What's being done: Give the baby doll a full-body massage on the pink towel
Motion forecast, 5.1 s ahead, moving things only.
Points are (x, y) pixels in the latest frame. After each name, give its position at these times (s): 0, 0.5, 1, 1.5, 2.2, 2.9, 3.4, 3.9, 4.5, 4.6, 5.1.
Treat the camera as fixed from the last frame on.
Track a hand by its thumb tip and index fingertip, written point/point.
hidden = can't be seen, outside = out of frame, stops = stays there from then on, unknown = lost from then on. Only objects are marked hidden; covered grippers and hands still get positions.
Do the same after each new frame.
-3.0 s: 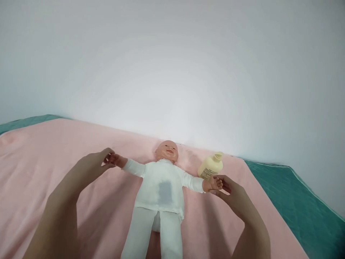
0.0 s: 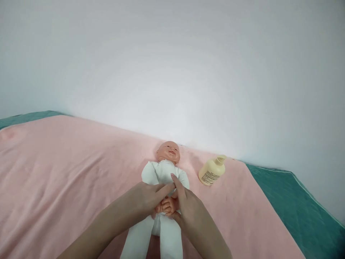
right hand: (175, 208)/(170, 175) (186, 201)/(172, 176) (223, 206)/(217, 196) (221, 208)/(218, 200) (196, 193)/(192, 178) (176, 206)/(163, 189) (220, 203)/(213, 195) (220, 205)/(214, 191) (181, 197)/(172, 179) (180, 202)/(166, 187) (178, 205)/(165, 199)

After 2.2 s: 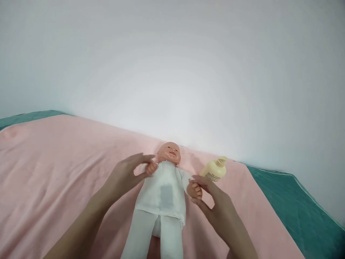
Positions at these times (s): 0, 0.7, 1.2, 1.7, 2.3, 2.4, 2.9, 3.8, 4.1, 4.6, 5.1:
left hand: (150, 169)/(153, 159) (167, 197)/(167, 204) (112, 164)/(111, 166) (108, 166)/(108, 166) (154, 184)/(159, 186) (158, 189)/(159, 196) (163, 194)/(160, 202) unknown
right hand: (198, 194)/(193, 180) (177, 207)/(165, 190) (221, 205)/(215, 196) (221, 207)/(215, 193) (183, 198)/(174, 180) (181, 203)/(167, 188) (179, 206)/(166, 200) (220, 211)/(219, 208) (222, 209)/(221, 205) (211, 195)/(208, 190) (184, 207)/(175, 211)

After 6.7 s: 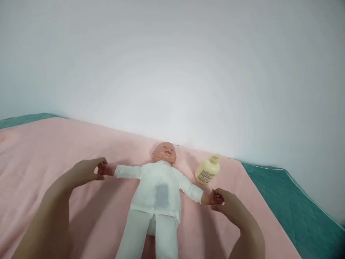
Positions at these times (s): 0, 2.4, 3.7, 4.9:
right hand: (216, 204)/(214, 201) (186, 227)/(190, 204) (186, 155)/(184, 155) (198, 200)/(199, 184)

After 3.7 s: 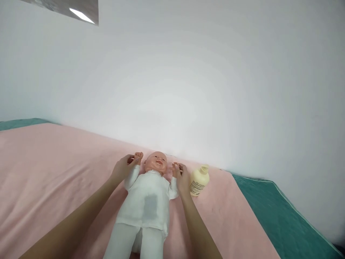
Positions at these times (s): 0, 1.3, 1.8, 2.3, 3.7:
left hand: (139, 158)/(137, 160) (104, 203)/(102, 190) (129, 152)/(130, 152) (136, 156)/(138, 159) unknown
right hand: (176, 164)/(175, 164) (186, 211)/(188, 195) (180, 165)/(178, 163) (177, 165)/(173, 167) (181, 222)/(183, 205)

